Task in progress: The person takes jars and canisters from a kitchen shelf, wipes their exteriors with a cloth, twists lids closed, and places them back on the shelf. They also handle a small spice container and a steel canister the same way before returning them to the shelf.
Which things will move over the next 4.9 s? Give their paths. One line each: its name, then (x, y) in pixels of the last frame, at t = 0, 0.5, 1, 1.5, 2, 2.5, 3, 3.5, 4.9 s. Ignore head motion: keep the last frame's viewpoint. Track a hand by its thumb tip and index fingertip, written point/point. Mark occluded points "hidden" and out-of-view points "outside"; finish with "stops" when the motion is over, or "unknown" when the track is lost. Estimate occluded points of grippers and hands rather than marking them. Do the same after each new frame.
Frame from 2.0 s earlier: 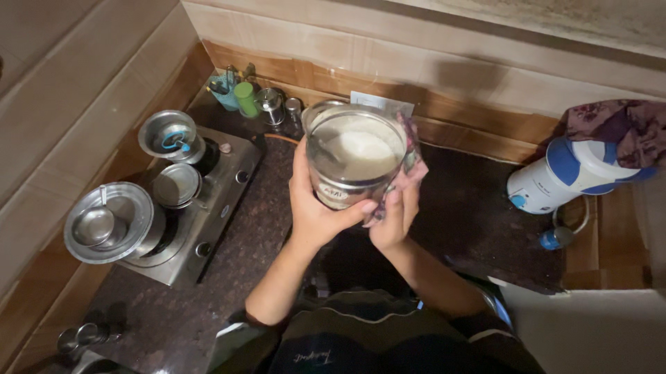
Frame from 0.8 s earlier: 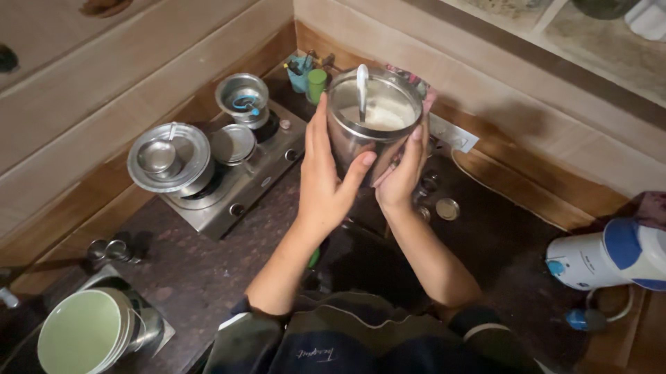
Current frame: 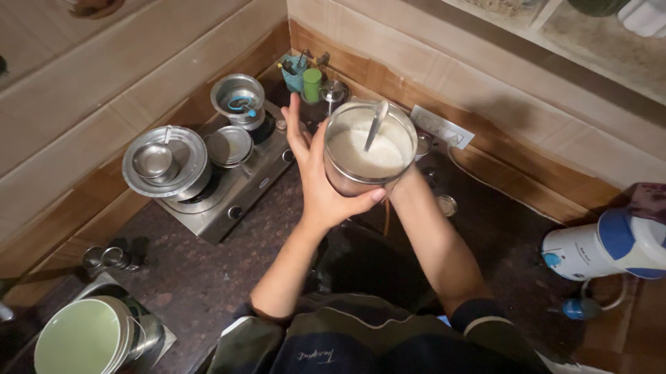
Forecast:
large steel canister: (368, 151) (359, 146) (351, 137) (362, 163) (353, 175) (358, 191) (333, 209) (336, 212) (367, 199)
large steel lid: (446, 206) (446, 206) (446, 206) (446, 206) (446, 206) (446, 206) (446, 206) (447, 198) (381, 184)
pink cloth: (380, 173) (363, 214) (361, 217) (409, 143) (370, 225) (375, 241) (462, 239) (471, 249) (471, 249)
left hand: (385, 189)/(338, 116) (385, 185)/(323, 119) (378, 171)/(312, 117) (377, 196)/(342, 136) (373, 216)/(326, 142) (377, 219)/(336, 170) (349, 232)/(312, 206) (350, 229)/(318, 204) (379, 222)/(351, 166)
right hand: (387, 98)/(351, 86) (363, 141)/(332, 138) (381, 172)/(353, 168) (415, 157)/(406, 124) (384, 160)/(350, 151) (383, 218)/(371, 218) (461, 230)/(454, 233) (443, 206)/(446, 203) (384, 164)/(372, 159)

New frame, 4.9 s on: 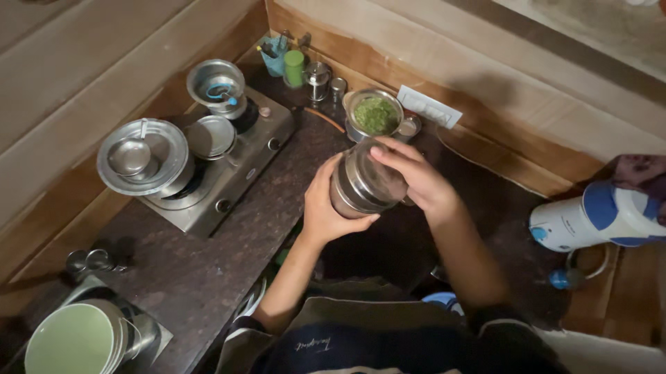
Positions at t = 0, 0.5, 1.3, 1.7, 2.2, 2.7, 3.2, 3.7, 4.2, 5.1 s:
large steel canister: (361, 189) (358, 187) (368, 200) (379, 218) (369, 210) (372, 230) (324, 190) (278, 210) (303, 188) (311, 183)
large steel lid: (376, 172) (363, 172) (370, 166) (384, 179) (370, 176) (374, 186) (324, 169) (261, 186) (289, 168) (309, 166)
pink cloth: (466, 229) (466, 229) (466, 229) (466, 229) (466, 229) (466, 229) (466, 229) (466, 229) (457, 227) (295, 146)
left hand: (375, 214)/(342, 154) (373, 211)/(337, 152) (378, 207)/(341, 146) (358, 217)/(362, 153) (380, 229)/(345, 151) (332, 218)/(360, 144) (318, 222)/(296, 161) (263, 224)/(256, 203) (299, 200)/(287, 180) (324, 201)/(286, 153)
right hand: (378, 150)/(364, 144) (367, 151)/(359, 133) (372, 248)/(391, 173) (381, 259)/(435, 182) (370, 262)/(422, 227) (381, 271)/(436, 186) (354, 229)/(371, 210) (444, 231)/(448, 225) (470, 224)/(471, 221) (310, 142)/(285, 132)

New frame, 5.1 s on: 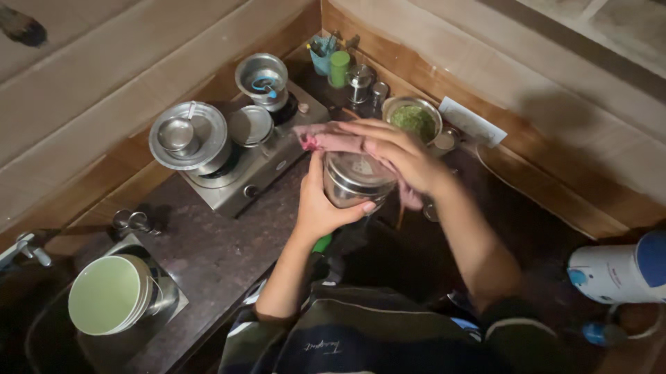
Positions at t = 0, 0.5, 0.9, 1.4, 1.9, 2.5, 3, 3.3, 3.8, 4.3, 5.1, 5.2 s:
large steel canister: (357, 185) (358, 187) (361, 170) (388, 161) (404, 160) (412, 160) (424, 148) (426, 127) (393, 145) (293, 194) (368, 169) (407, 149)
large steel lid: (359, 166) (360, 169) (360, 142) (391, 135) (407, 137) (419, 134) (430, 126) (426, 112) (387, 128) (283, 184) (369, 152) (411, 133)
pink cloth: (349, 143) (335, 162) (400, 129) (407, 206) (421, 211) (427, 215) (445, 207) (436, 195) (452, 197) (393, 189) (354, 173) (347, 170)
left hand: (368, 205)/(336, 150) (366, 207)/(347, 155) (367, 192)/(341, 128) (383, 187)/(351, 114) (404, 197)/(370, 93) (409, 198)/(390, 92) (458, 191)/(392, 118) (446, 174)/(395, 101) (408, 174)/(365, 134) (319, 212)/(266, 192) (377, 193)/(349, 142) (415, 176)/(395, 119)
right hand: (366, 142)/(340, 128) (348, 149)/(329, 147) (410, 164)/(404, 132) (419, 159)/(404, 137) (439, 149)/(417, 122) (446, 150)/(418, 128) (465, 160)/(440, 135) (440, 159)/(410, 154) (456, 203)/(465, 195) (394, 192)/(399, 175) (376, 212)/(391, 161) (396, 192)/(428, 139)

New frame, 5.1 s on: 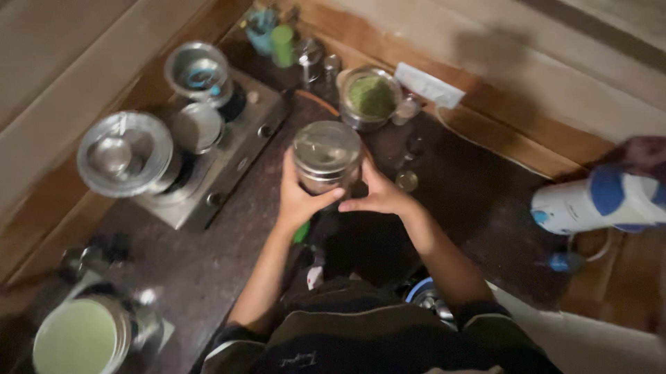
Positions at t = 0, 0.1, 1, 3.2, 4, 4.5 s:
large steel canister: (329, 164) (366, 137) outside outside hidden hidden
large steel lid: (327, 148) (368, 119) hidden hidden hidden hidden
left hand: (342, 191)/(303, 139) (379, 168)/(348, 108) outside outside (290, 221)/(285, 227) (318, 235)/(312, 223)
right hand: (346, 206)/(352, 148) (362, 184)/(387, 121) outside outside (398, 251)/(395, 249) (388, 249)/(385, 247)

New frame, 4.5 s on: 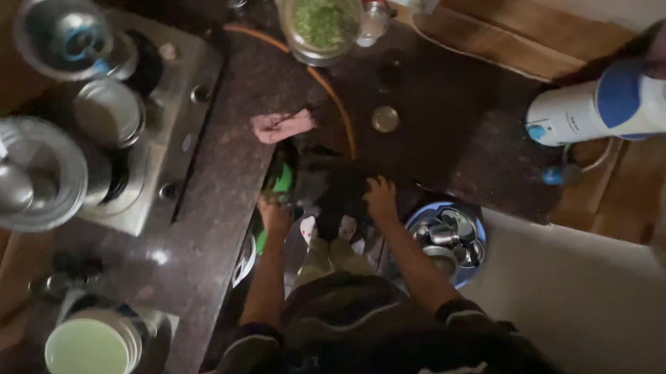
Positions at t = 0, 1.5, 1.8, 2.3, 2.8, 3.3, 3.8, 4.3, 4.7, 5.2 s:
small steel canister: (389, 73) (371, 115) (322, 149) (252, 190) (259, 193) (273, 197) (264, 227) (259, 226) (252, 206) (260, 234)
small steel lid: (385, 118) (428, 144) (358, 168) (159, 357) (169, 365) (198, 350) outside outside outside outside
left hand: (288, 200)/(278, 188) (381, 127)/(366, 88) (340, 185)/(297, 131) (276, 237)/(194, 184) (278, 243)/(205, 183) (289, 252)/(220, 193) (201, 297)/(230, 180) (190, 288)/(230, 175) (282, 274)/(171, 216) (240, 294)/(176, 206)
right hand: (369, 197)/(367, 195) (443, 151)/(440, 146) (374, 160)/(377, 142) (252, 239)/(215, 177) (261, 246)/(225, 191) (278, 242)/(241, 189) (283, 276)/(272, 208) (283, 268)/(255, 218) (279, 258)/(247, 225) (266, 285)/(255, 225)

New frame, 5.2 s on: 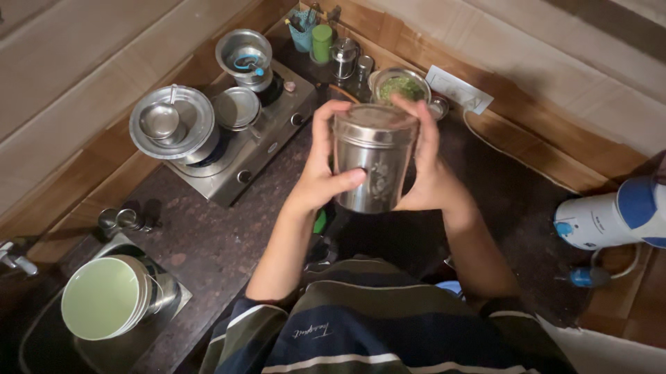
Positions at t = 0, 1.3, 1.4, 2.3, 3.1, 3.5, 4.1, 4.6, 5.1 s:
pink cloth: (352, 166) (352, 166) (352, 166) (352, 166) (332, 162) (344, 170) (356, 104) (350, 85) (355, 92)
small steel canister: (373, 164) (359, 151) (357, 163) (308, 153) (267, 204) (285, 174) (334, 136) (361, 147) (365, 156)
small steel lid: (376, 122) (359, 112) (359, 126) (302, 130) (254, 190) (274, 155) (329, 105) (360, 113) (365, 122)
left hand: (367, 177)/(345, 102) (364, 165)/(346, 116) (337, 171)/(351, 130) (315, 168)/(292, 130) (263, 210)/(257, 200) (272, 176)/(277, 172) (333, 144)/(315, 105) (350, 144)/(344, 104) (352, 150)/(353, 114)
right hand: (366, 205)/(420, 99) (351, 201)/(429, 122) (362, 203)/(426, 108) (348, 162)/(351, 106) (345, 164)/(336, 152) (358, 155)/(353, 153) (376, 142)/(369, 92) (398, 104)/(374, 98) (408, 105)/(377, 99)

